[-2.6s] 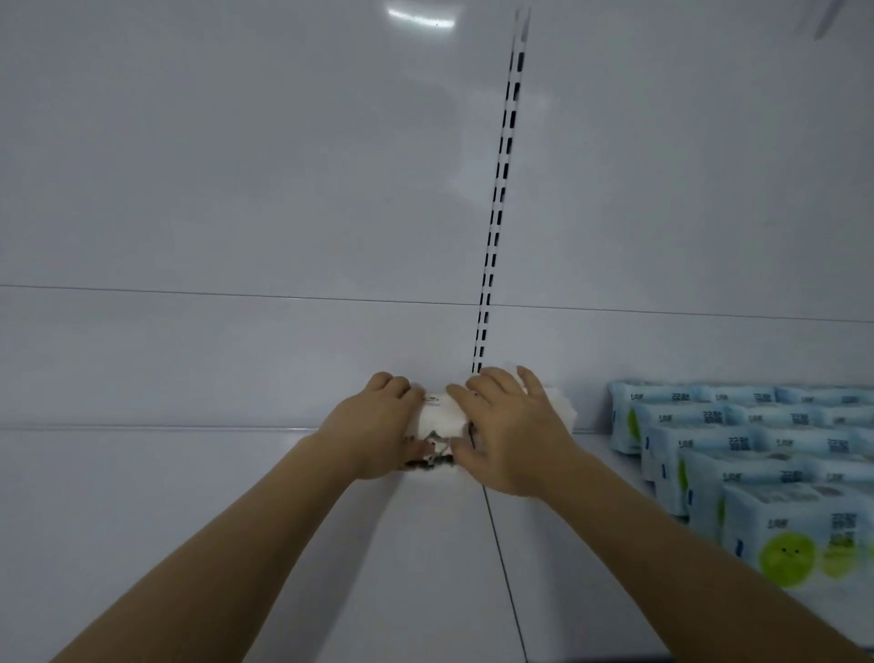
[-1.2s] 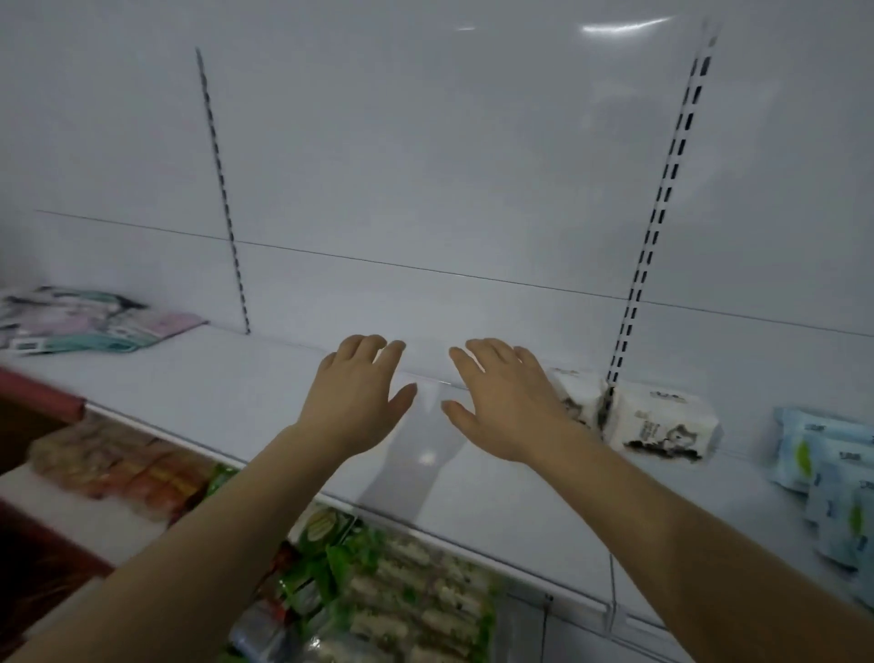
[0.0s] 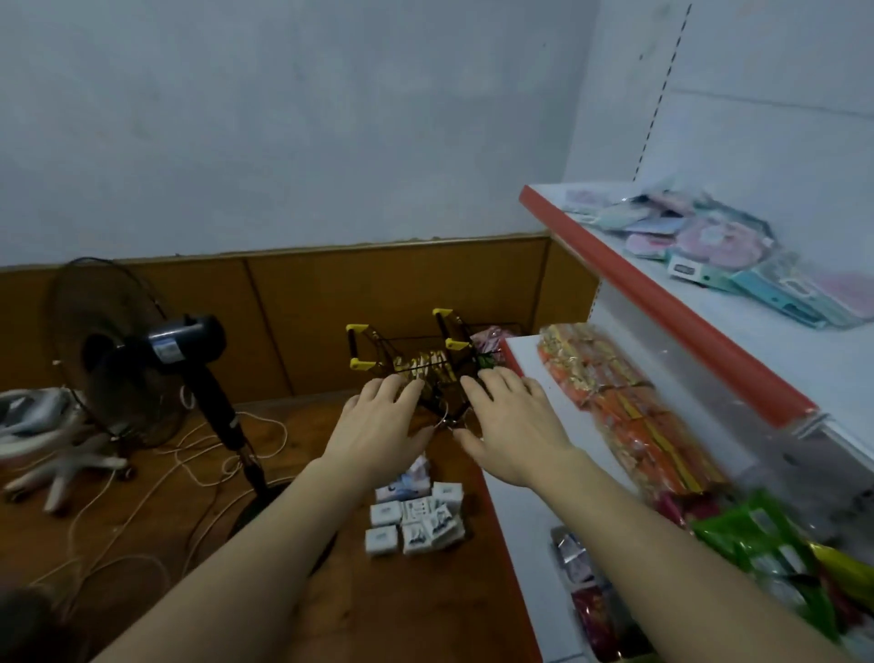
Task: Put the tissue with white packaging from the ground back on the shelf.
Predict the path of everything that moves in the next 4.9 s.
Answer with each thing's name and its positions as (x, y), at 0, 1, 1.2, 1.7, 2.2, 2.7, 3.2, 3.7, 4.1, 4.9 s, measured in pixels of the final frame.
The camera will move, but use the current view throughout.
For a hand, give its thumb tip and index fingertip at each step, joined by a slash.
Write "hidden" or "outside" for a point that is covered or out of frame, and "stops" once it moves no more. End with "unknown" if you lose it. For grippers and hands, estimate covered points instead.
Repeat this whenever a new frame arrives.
white tissue pack with cat print: (440, 524) (440, 524) (440, 524) (441, 522) (433, 511) (409, 413) (419, 299) (438, 200) (525, 178) outside
white tissue pack with cat print: (448, 493) (448, 493) (448, 493) (441, 491) (444, 480) (438, 404) (449, 291) (480, 196) (572, 184) hidden
left hand: (436, 421)/(422, 371) (417, 451)/(409, 440) (424, 475)/(415, 466) (441, 519)/(430, 508) (434, 512)/(425, 497) (410, 420)/(402, 402) (417, 306)/(418, 279) (436, 208)/(446, 178) (520, 188)/(547, 151) outside
right hand: (453, 421)/(463, 369) (443, 442)/(446, 428) (445, 465)/(447, 451) (447, 501)/(442, 479) (448, 490)/(446, 468) (445, 412)/(441, 389) (450, 303)/(444, 273) (474, 206)/(477, 175) (558, 196)/(577, 162) unknown

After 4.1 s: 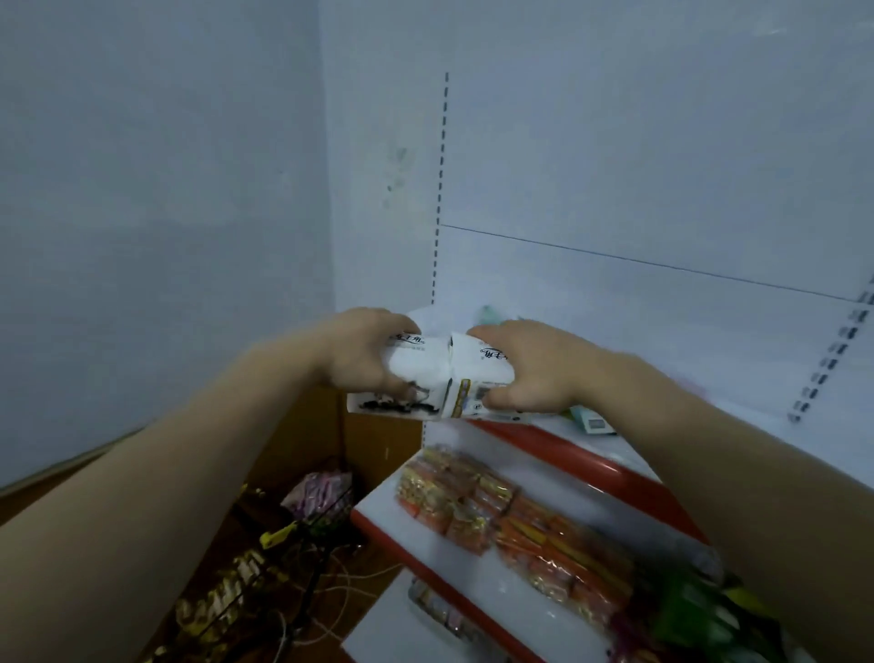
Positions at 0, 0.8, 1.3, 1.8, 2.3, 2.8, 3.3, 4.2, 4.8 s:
white tissue pack with cat print: (408, 375) outside hidden hidden outside outside outside outside outside
white tissue pack with cat print: (482, 377) outside hidden hidden hidden hidden hidden hidden hidden
left hand: (415, 394)/(417, 333) outside unknown
right hand: (481, 400)/(465, 344) outside unknown

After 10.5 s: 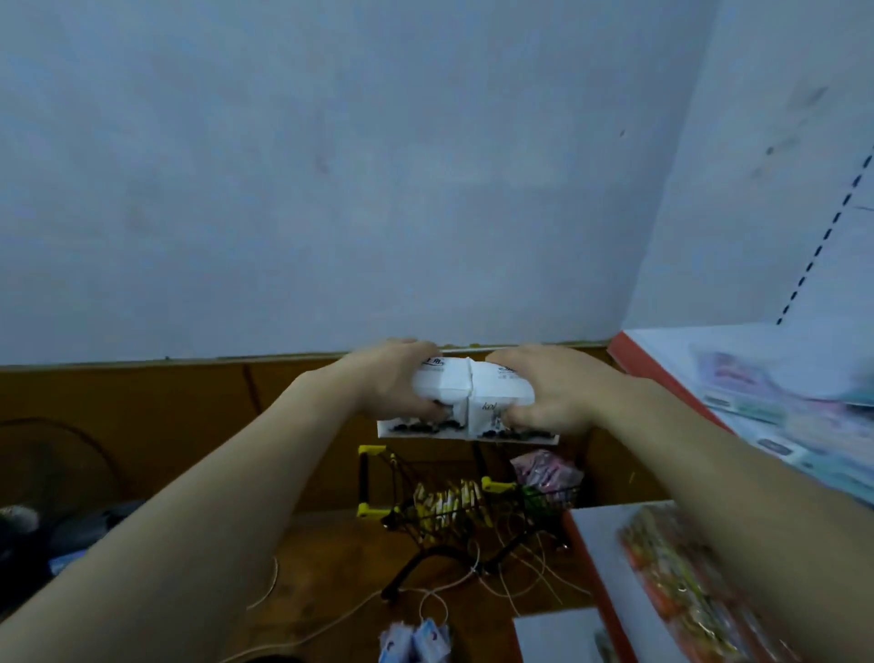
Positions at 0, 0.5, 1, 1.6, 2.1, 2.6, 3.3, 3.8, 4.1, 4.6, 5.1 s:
white tissue pack with cat print: (430, 396) (570, 349) hidden hidden hidden hidden hidden hidden hidden hidden hidden
white tissue pack with cat print: (504, 401) (684, 383) hidden hidden hidden hidden hidden hidden hidden hidden hidden
left hand: (445, 415)/(437, 366) (591, 369)/(600, 299) unknown
right hand: (503, 416)/(484, 363) (668, 392)/(664, 336) unknown

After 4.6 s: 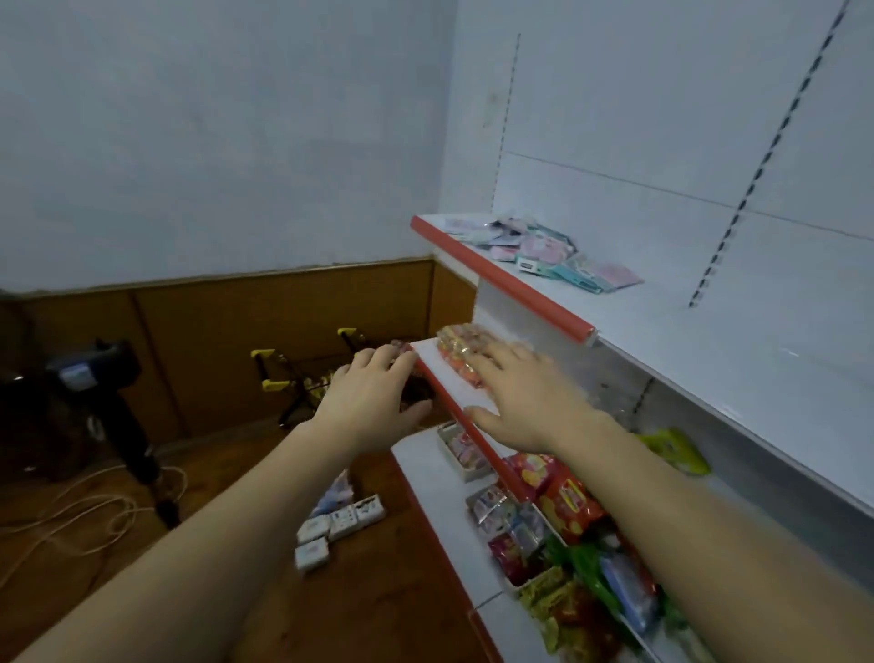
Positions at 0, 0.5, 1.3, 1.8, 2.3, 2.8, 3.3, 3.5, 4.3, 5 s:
white tissue pack with cat print: (343, 521) (343, 521) (343, 521) (343, 521) (346, 517) (344, 442) (332, 319) (333, 278) (478, 193) (683, 276)
white tissue pack with cat print: (369, 510) (369, 510) (369, 510) (369, 510) (364, 511) (364, 435) (358, 318) (364, 277) (520, 203) (778, 332)
left hand: (434, 396)/(421, 344) (345, 396)/(333, 371) (333, 450)/(325, 441) (350, 509)/(340, 492) (346, 521)/(344, 499) (343, 448)/(339, 427) (334, 326)/(330, 302) (335, 285)/(335, 263) (478, 207)/(493, 174) (677, 298)/(746, 271)
right hand: (463, 401)/(464, 345) (373, 396)/(371, 368) (356, 444)/(355, 429) (365, 503)/(362, 482) (369, 511)/(360, 494) (368, 437)/(361, 418) (360, 325)/(355, 298) (362, 284)/(360, 256) (515, 213)/(524, 180) (755, 341)/(805, 276)

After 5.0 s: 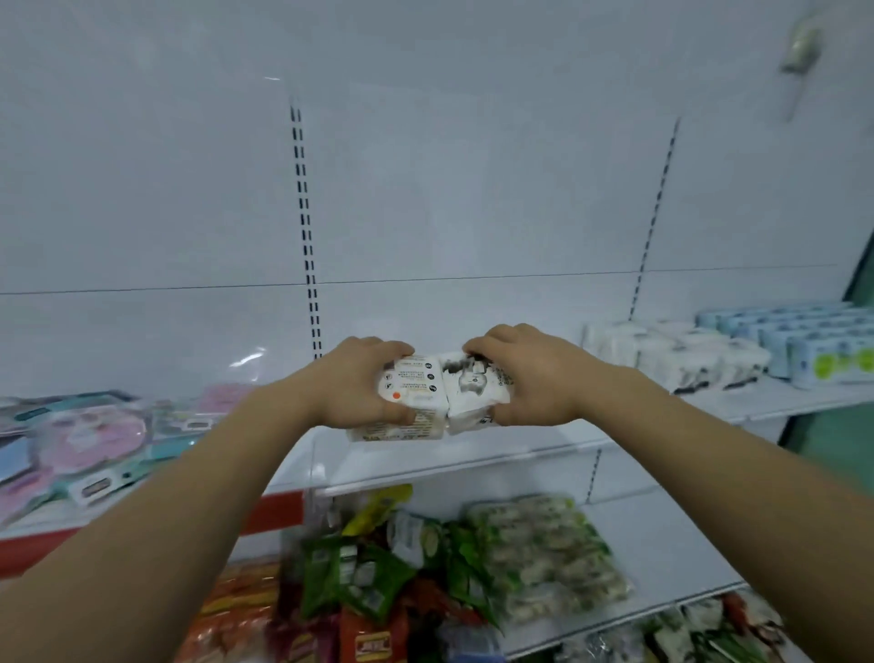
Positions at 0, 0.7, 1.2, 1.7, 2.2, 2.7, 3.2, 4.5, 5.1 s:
white tissue pack with cat print: (411, 395) (721, 371) (682, 297) (659, 300) (683, 291) (694, 300) (694, 300) (667, 255) (640, 300)
white tissue pack with cat print: (475, 388) (769, 375) (719, 302) (684, 301) (688, 301) (725, 261) (693, 286) (697, 302) (697, 302)
left hand: (421, 418)/(412, 351) (713, 388)/(695, 331) (675, 311)/(660, 274) (646, 312)/(625, 284) (675, 298)/(635, 276) (715, 280)/(689, 258) (685, 289)/(660, 259) (659, 284)/(638, 272) (620, 309)/(601, 285)
right hand: (485, 410)/(462, 339) (776, 397)/(749, 332) (725, 317)/(708, 274) (687, 308)/(666, 277) (682, 306)/(658, 278) (719, 248)/(717, 260) (688, 297)/(670, 268) (653, 269)/(636, 256) (637, 301)/(624, 292)

